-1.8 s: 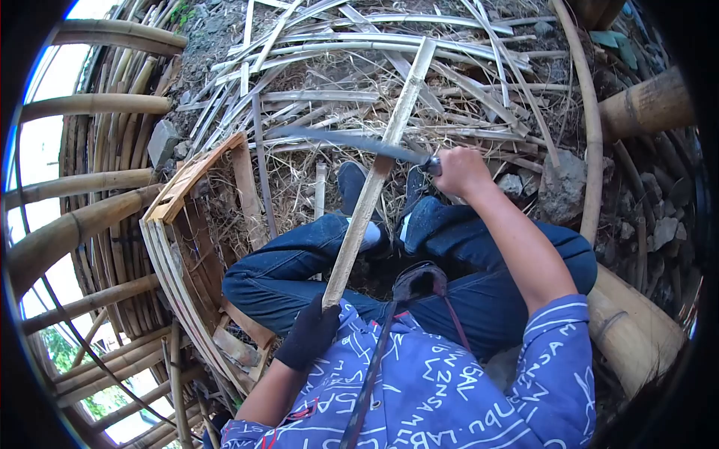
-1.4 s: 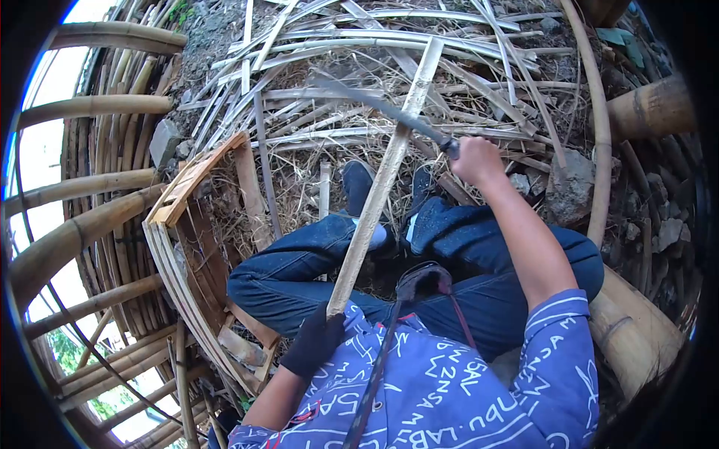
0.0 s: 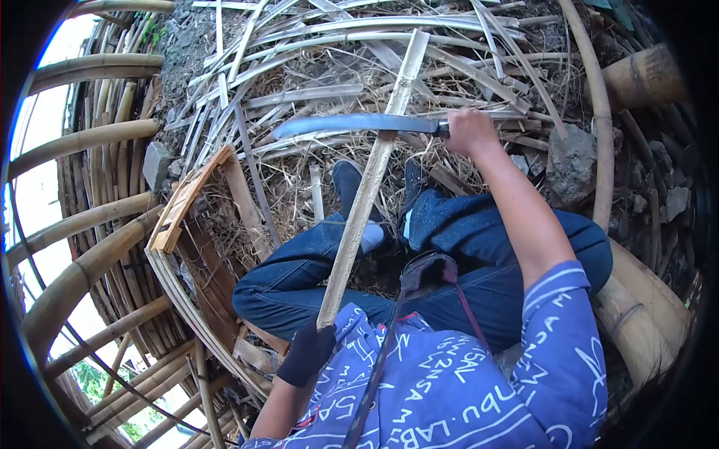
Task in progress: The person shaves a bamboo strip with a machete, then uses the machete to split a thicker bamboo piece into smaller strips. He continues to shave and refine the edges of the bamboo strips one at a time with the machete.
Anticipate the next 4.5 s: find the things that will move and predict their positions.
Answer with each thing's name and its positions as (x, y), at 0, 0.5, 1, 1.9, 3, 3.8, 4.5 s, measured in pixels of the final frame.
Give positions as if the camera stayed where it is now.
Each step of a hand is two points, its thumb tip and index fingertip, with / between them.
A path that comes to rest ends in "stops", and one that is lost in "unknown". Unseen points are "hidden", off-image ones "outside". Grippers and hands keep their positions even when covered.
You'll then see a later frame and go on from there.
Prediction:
machete: (368, 122) (390, 81) (376, 89) (391, 59) (369, 93) (437, 203) (367, 186)
long flat bamboo strip: (372, 180) (368, 178) (362, 173) (366, 167) (356, 166) (371, 190) (372, 202)
left hand: (332, 324)/(332, 326) (329, 320)/(330, 321) (327, 317)/(328, 319) (327, 308)/(329, 311) (311, 303)/(316, 306) (354, 300)/(348, 302) (355, 277)/(367, 284)
right hand: (452, 127)/(456, 121) (459, 123)/(463, 118) (454, 117)/(457, 112) (456, 102)/(462, 100) (473, 106)/(478, 102) (426, 221)/(447, 210) (414, 219)/(432, 215)

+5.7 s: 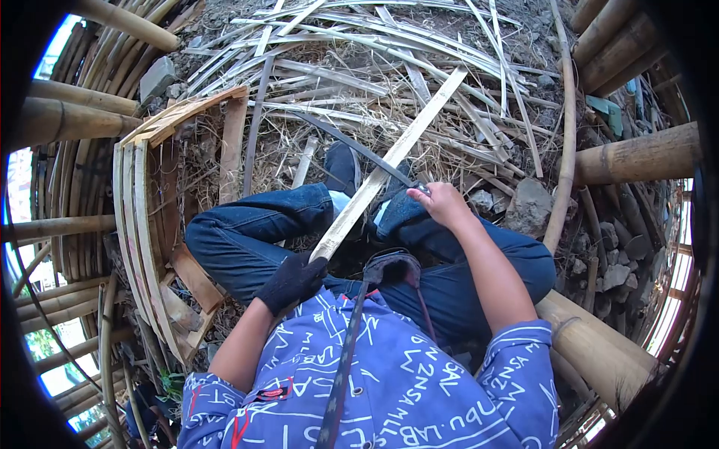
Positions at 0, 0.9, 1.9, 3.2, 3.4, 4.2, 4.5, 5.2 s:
machete: (365, 153) (354, 161) (465, 96) (353, 153) (314, 150) (304, 171) (370, 117) (364, 107)
long flat bamboo strip: (377, 180) (370, 169) (313, 170) (331, 192) (332, 197) (340, 188) (355, 182) (349, 175)
left hand: (323, 257)/(321, 273) (324, 247)/(324, 261) (289, 194)/(272, 192) (299, 235)/(298, 234) (305, 241)/(308, 235) (293, 255)/(289, 258) (295, 273)/(296, 271) (289, 273)/(287, 278)
right hand: (407, 191)/(427, 196) (401, 193)/(425, 201) (463, 141)/(456, 170) (380, 196)/(399, 210) (373, 202)/(399, 210) (365, 211)/(392, 216) (405, 164)/(426, 180) (404, 149)/(427, 165)

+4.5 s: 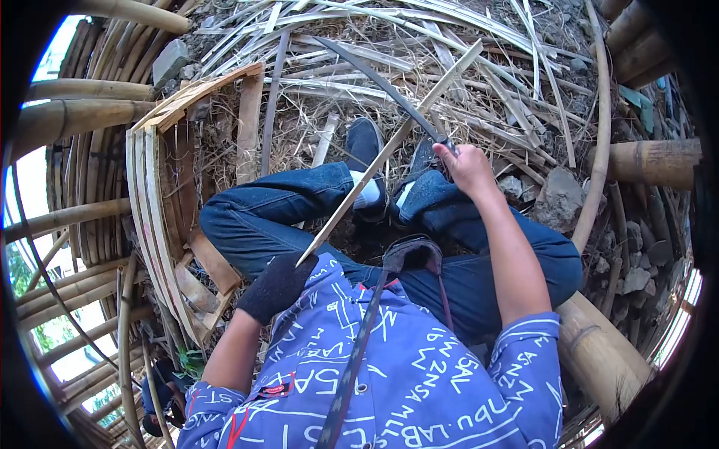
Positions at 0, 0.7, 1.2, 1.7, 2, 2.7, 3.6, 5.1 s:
machete: (393, 93) (387, 83) (384, 95) (405, 78) (401, 85) (408, 83) (418, 67) (434, 65)
long flat bamboo strip: (376, 164) (370, 155) (373, 144) (372, 145) (367, 142) (379, 134) (385, 135) (369, 139)
left hand: (310, 261)/(312, 258) (304, 261)/(302, 265) (295, 260)/(293, 263) (292, 269)/(289, 273) (288, 270)/(286, 280) (302, 252)/(297, 268) (308, 253)/(304, 263) (328, 226)/(319, 243)
right hand: (432, 146)/(454, 163) (431, 129)/(455, 147) (435, 133)/(458, 155) (446, 122)/(469, 137) (449, 117)/(473, 132) (461, 114)/(483, 123) (472, 96)/(492, 113) (469, 100)/(493, 129)

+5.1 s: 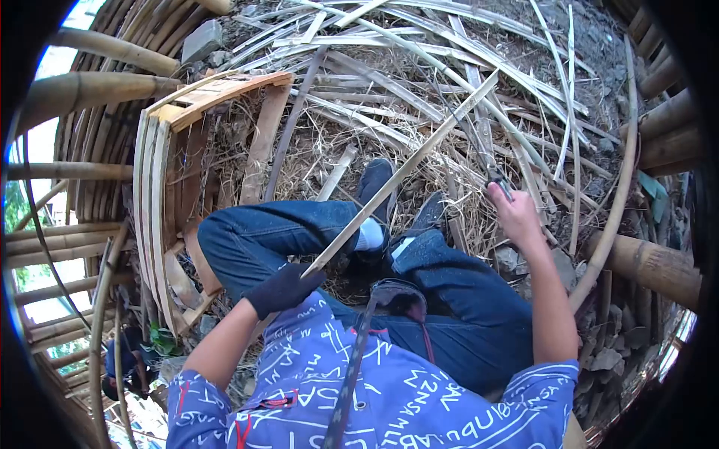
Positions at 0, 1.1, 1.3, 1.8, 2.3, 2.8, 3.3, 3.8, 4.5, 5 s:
machete: (466, 135) (337, 220) (313, 241) (332, 235) (330, 237) (370, 198) (389, 176) (393, 173) (404, 167) (402, 178)
long flat bamboo strip: (382, 194) (373, 224) (387, 241) (385, 241) (384, 238) (378, 236) (375, 236) (363, 240) (371, 231) (378, 230)
left hand: (322, 274)/(311, 284) (330, 282)/(324, 276) (340, 293)/(334, 285) (343, 293)/(336, 287) (342, 290)/(340, 289) (324, 302)/(316, 298) (303, 317)/(297, 312) (278, 333)/(278, 326) (276, 328)/(275, 324) (274, 323)/(272, 321)
right hand: (491, 182)/(505, 214) (382, 279)/(404, 292) (368, 290)/(397, 294) (383, 287)/(408, 293) (387, 281)/(419, 277) (416, 253)/(444, 261) (436, 231)/(461, 242) (438, 221)/(463, 226) (445, 214)/(469, 221) (452, 215)/(479, 218)

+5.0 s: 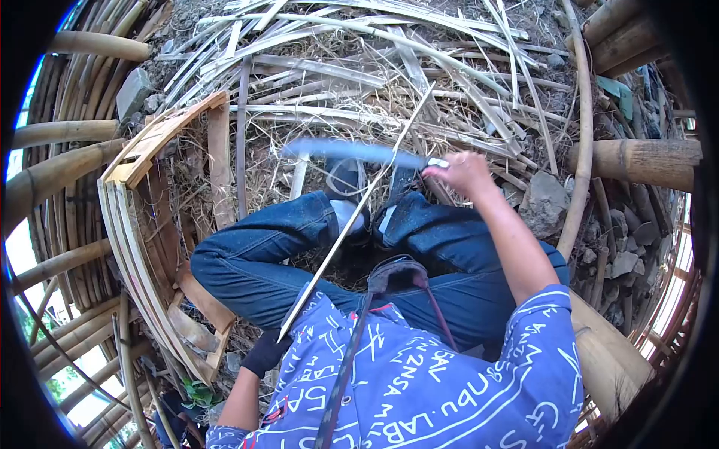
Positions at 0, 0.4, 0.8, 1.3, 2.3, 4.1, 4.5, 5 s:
machete: (362, 153) (396, 111) (403, 120) (443, 97) (485, 101) (397, 97) (449, 80) (500, 88)
long flat bamboo strip: (357, 211) (361, 208) (365, 202) (366, 203) (344, 193) hidden hidden hidden
right hand: (423, 171)/(451, 166) (442, 154)/(470, 160) (458, 147)/(483, 148) (491, 127)/(511, 135) (513, 147)/(517, 178) (462, 156)/(489, 161) (493, 130)/(513, 140) (520, 113)/(535, 135)

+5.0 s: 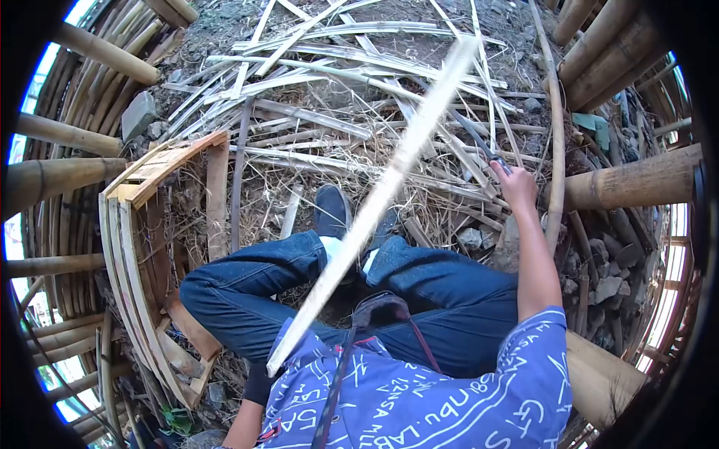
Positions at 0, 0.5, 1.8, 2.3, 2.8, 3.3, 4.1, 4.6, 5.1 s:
machete: (474, 137) (492, 97) (392, 187) (390, 190) (407, 192) (420, 180) (419, 119) (392, 146) (385, 142)
long flat bamboo strip: hidden (334, 212) (344, 261) (318, 312) (367, 273) (398, 228) (365, 237) (365, 238) (358, 245)
right hand: (492, 159)/(507, 178) (516, 163)/(512, 195) (431, 218)/(443, 227) (429, 226)/(445, 228) (443, 222)/(458, 230) (449, 234)/(458, 233) (453, 210)/(467, 222) (455, 249)/(472, 247) (446, 250)/(467, 247)

